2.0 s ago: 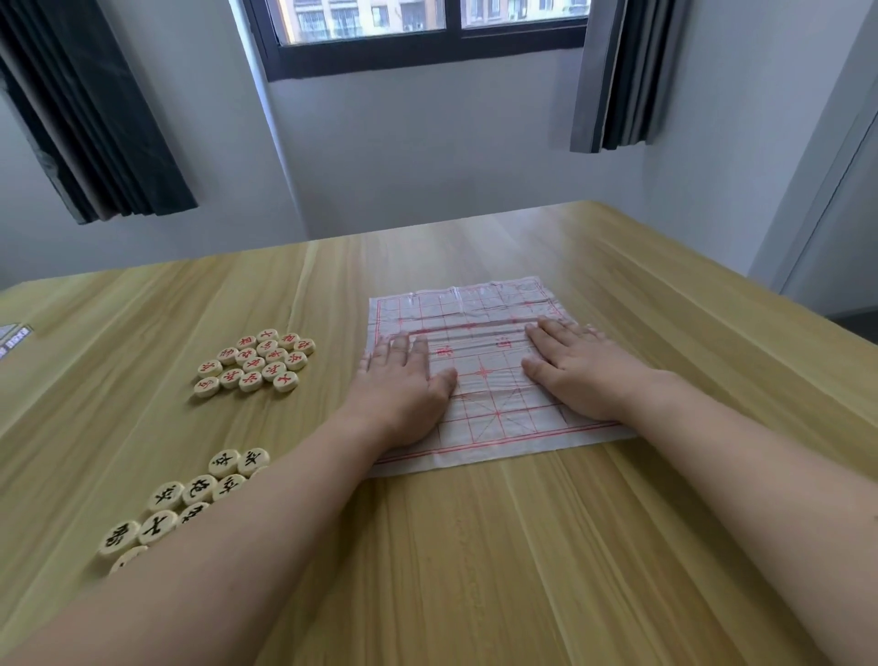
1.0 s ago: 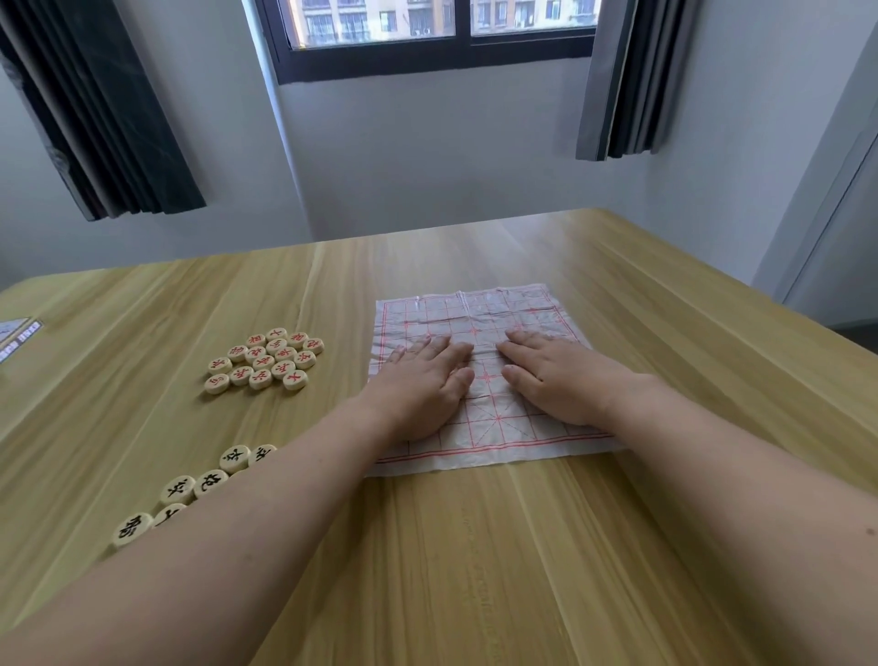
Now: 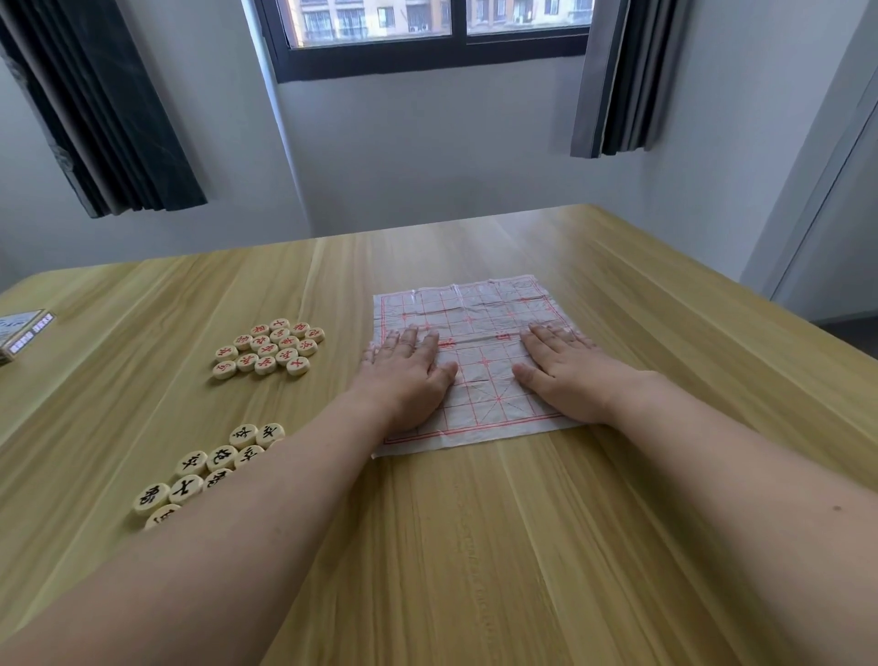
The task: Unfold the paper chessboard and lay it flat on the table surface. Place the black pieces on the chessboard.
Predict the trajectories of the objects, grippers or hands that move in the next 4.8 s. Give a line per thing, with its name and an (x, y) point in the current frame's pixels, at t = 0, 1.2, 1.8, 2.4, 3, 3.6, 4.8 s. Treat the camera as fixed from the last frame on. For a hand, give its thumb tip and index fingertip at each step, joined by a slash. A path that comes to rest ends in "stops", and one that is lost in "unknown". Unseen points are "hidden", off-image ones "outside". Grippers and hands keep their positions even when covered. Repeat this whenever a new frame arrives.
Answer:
bunch of black chess pieces: (206, 470) (206, 470) (229, 481) (282, 501) (417, 529) (448, 520) (448, 520)
left hand: (450, 360)/(431, 327) (171, 427)/(174, 373) (212, 484)/(226, 428) (251, 494)/(267, 432) (386, 546)/(387, 466) (354, 467)/(352, 396) (258, 336)/(269, 310)
right hand: (515, 365)/(524, 328) (285, 466)/(301, 396) (231, 499)/(246, 433) (277, 539)/(300, 460) (430, 558)/(444, 468) (446, 466)/(457, 395) (289, 336)/(302, 308)

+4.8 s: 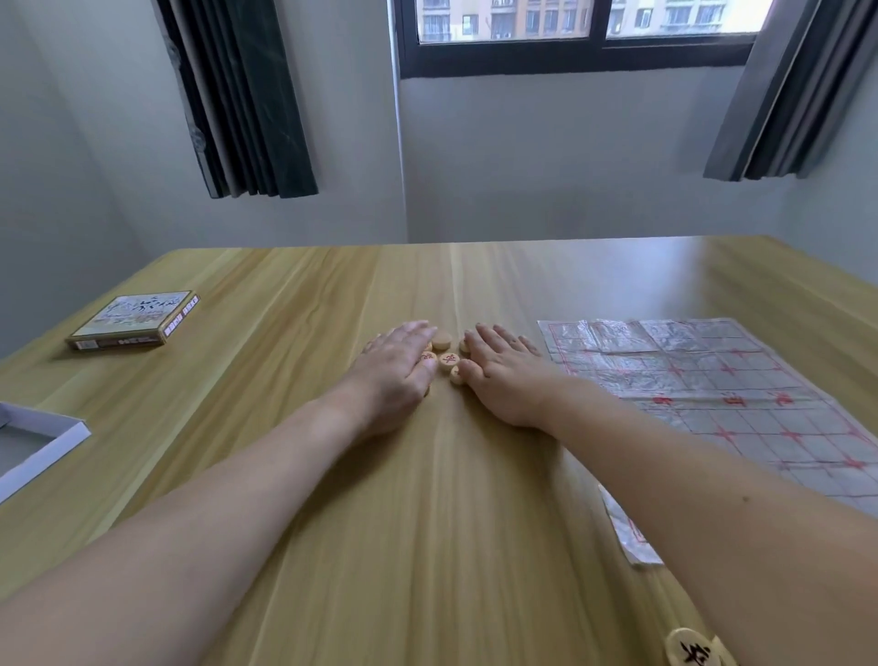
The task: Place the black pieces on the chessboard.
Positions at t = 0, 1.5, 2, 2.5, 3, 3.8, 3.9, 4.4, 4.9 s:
bunch of red chess pieces: (447, 358) (520, 285) (588, 285) (583, 289) (596, 288) stops
left hand: (436, 357)/(435, 325) (497, 272)/(487, 267) (549, 265)/(545, 267) (586, 227)/(587, 250) (576, 224)/(564, 244) (584, 264)/(575, 265) (587, 288)/(581, 293) (657, 533)/(641, 470) (691, 631)/(700, 626)
right hand: (463, 359)/(469, 327) (531, 279)/(534, 261) (601, 280)/(598, 269) (604, 283)/(604, 269) (612, 269)/(620, 247) (645, 339)/(654, 282) (660, 362)/(670, 300) (875, 591)/(840, 491) (842, 625)/(809, 546)

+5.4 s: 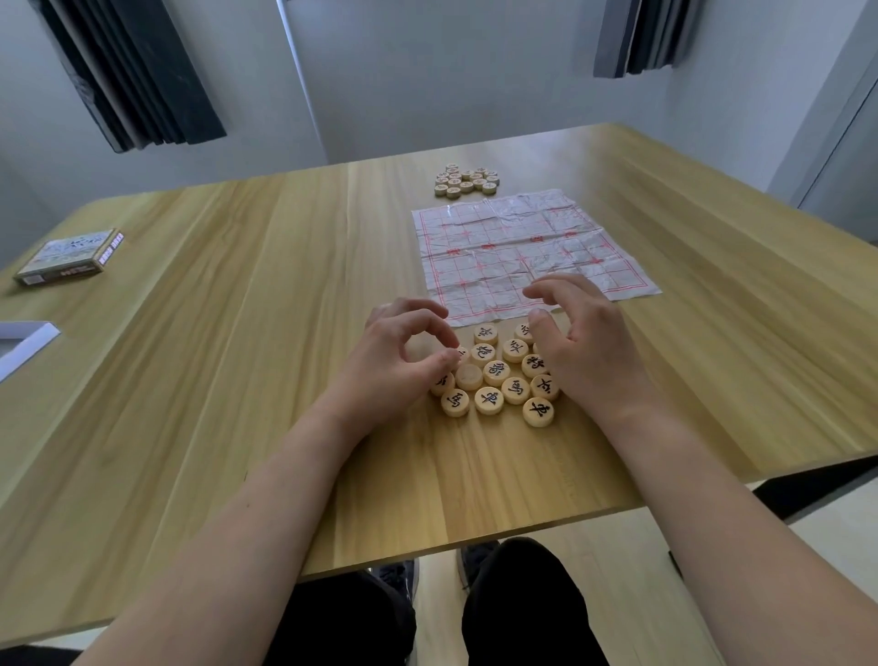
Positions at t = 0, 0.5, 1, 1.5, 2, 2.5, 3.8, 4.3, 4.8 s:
round black advisor piece: (469, 375) (469, 375) (469, 375) (469, 375) (470, 379) (468, 375) (499, 287) (506, 294) (504, 301)
round black advisor piece: (564, 371) (564, 371) (564, 371) (566, 368) (570, 279) (543, 249) (553, 279) (558, 280) (547, 291)
left hand: (459, 354)/(457, 350) (467, 359)/(466, 348) (471, 368)/(474, 361) (482, 368)/(485, 358) (486, 375)/(492, 367) (485, 365)/(479, 356) (506, 276)/(502, 274) (511, 282)/(510, 281) (508, 284)/(506, 286)
right hand: (535, 310)/(524, 292) (579, 284)/(550, 280) (580, 331)/(580, 332) (555, 367)/(568, 357) (566, 271)/(573, 265) (541, 244)/(545, 238) (552, 270)/(552, 270) (561, 264)/(555, 270) (546, 276)/(544, 279)

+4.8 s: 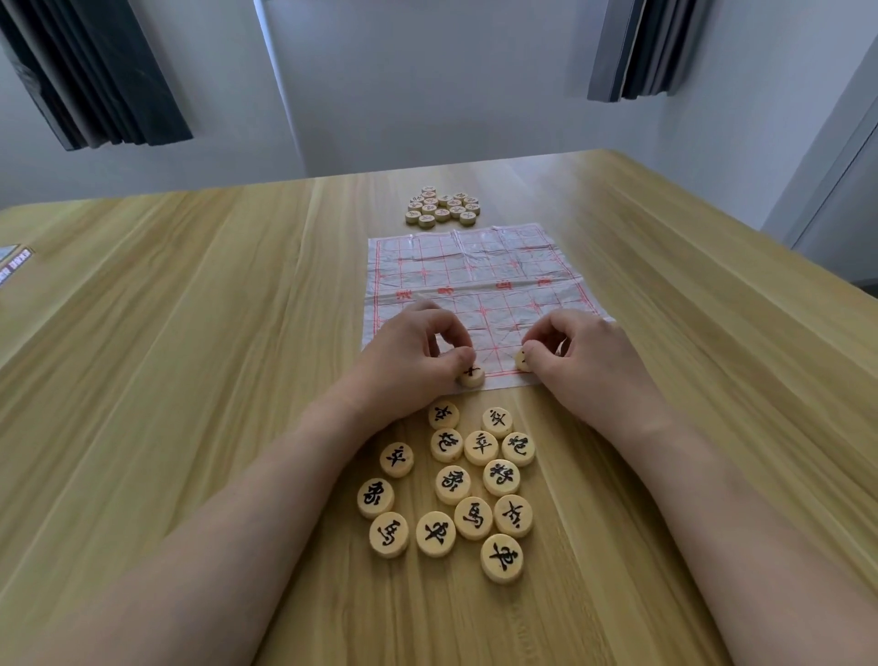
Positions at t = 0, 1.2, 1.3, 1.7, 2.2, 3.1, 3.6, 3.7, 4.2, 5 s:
round black elephant piece: (453, 483) (453, 483) (453, 483) (453, 483) (453, 483) (442, 486) (405, 425) (404, 425) (361, 432) (338, 430)
left hand: (476, 351)/(474, 354) (480, 365)/(480, 355) (479, 357)/(481, 345) (451, 361)/(463, 343) (434, 475)/(438, 464) (452, 498)/(459, 483) (402, 425)/(401, 415) (396, 425)/(395, 413) (362, 423)/(347, 402) (340, 418)/(327, 406)
right hand: (525, 343)/(523, 347) (538, 344)/(534, 346) (541, 334)/(537, 334) (512, 364)/(503, 351) (507, 456)/(503, 445) (525, 446)/(520, 443) (538, 427)/(541, 422) (536, 429)/(537, 422) (443, 463)/(443, 451) (366, 471)/(397, 458)

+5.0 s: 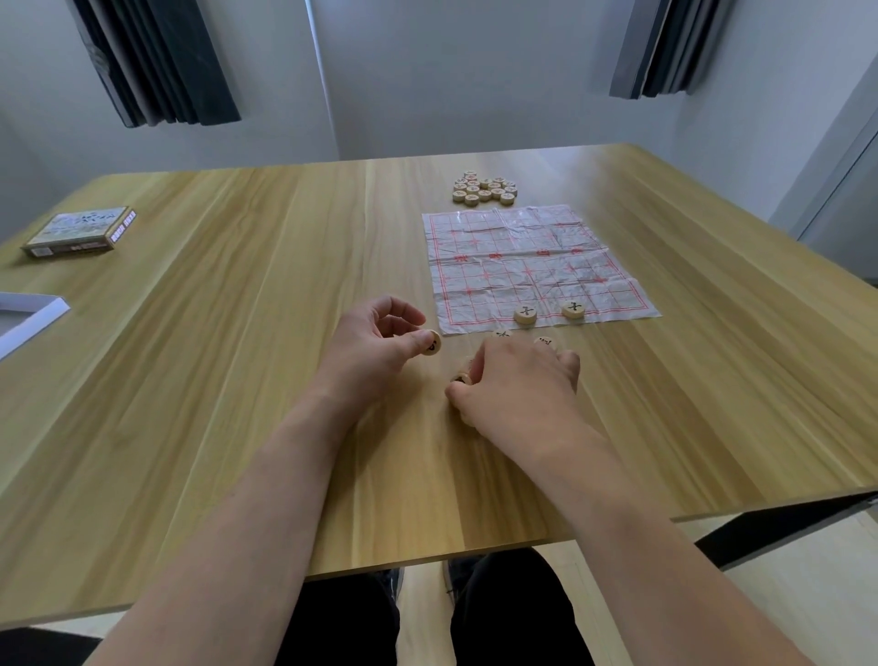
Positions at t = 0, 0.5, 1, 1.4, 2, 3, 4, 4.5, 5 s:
round black elephant piece: (431, 342) (490, 298) (507, 315) (500, 316) stops
round black elephant piece: (462, 383) (581, 281) (594, 286) (591, 290) (600, 301) hidden hidden hidden hidden
round black soldier piece: (472, 366) (472, 366) (472, 366) (472, 366) (472, 366) (472, 366) (472, 353) (478, 334) (460, 289)
round black soldier piece: (546, 342) (546, 342) (546, 342) (546, 342) (546, 342) (546, 342) (546, 342) (544, 342) (552, 283)
left hand: (432, 334)/(423, 325) (509, 294)/(494, 289) (519, 297)/(512, 298) (505, 288)/(504, 292) (488, 280)/(499, 284) (483, 318)/(487, 314) (490, 353)/(490, 344) (488, 335)/(481, 322) (456, 289)/(456, 280)
right hand: (457, 367)/(475, 363) (574, 268)/(581, 273) (593, 272)/(598, 281) (592, 275)/(596, 284) (607, 277)/(609, 289) (550, 314)/(546, 309) (551, 328)/(542, 317) (542, 337)/(545, 333) (549, 275)/(539, 263)

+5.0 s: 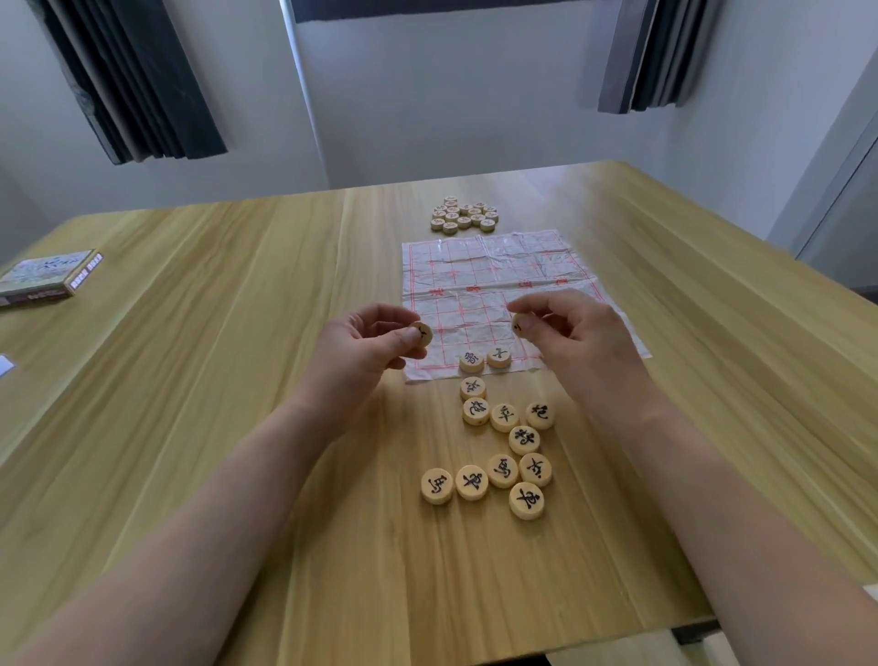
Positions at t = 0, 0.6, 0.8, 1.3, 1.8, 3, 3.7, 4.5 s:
round black soldier piece: (421, 334) (414, 308) (412, 307) (415, 306) (417, 310) hidden hidden hidden
round black soldier piece: (521, 325) (484, 296) (488, 294) (492, 298) (535, 275) (597, 290) (599, 292) (605, 291)
left hand: (417, 334)/(418, 324) (414, 297)/(413, 299) (414, 295)/(411, 298) (428, 287)/(418, 297) (411, 264)/(420, 275) (487, 259)/(497, 270) (481, 259)/(491, 273) (443, 314)/(449, 310)
right hand: (518, 317)/(505, 304) (483, 286)/(476, 281) (488, 283)/(480, 279) (490, 286)/(483, 281) (534, 265)/(527, 256) (610, 262)/(609, 267) (617, 273)/(603, 265) (520, 309)/(510, 291)

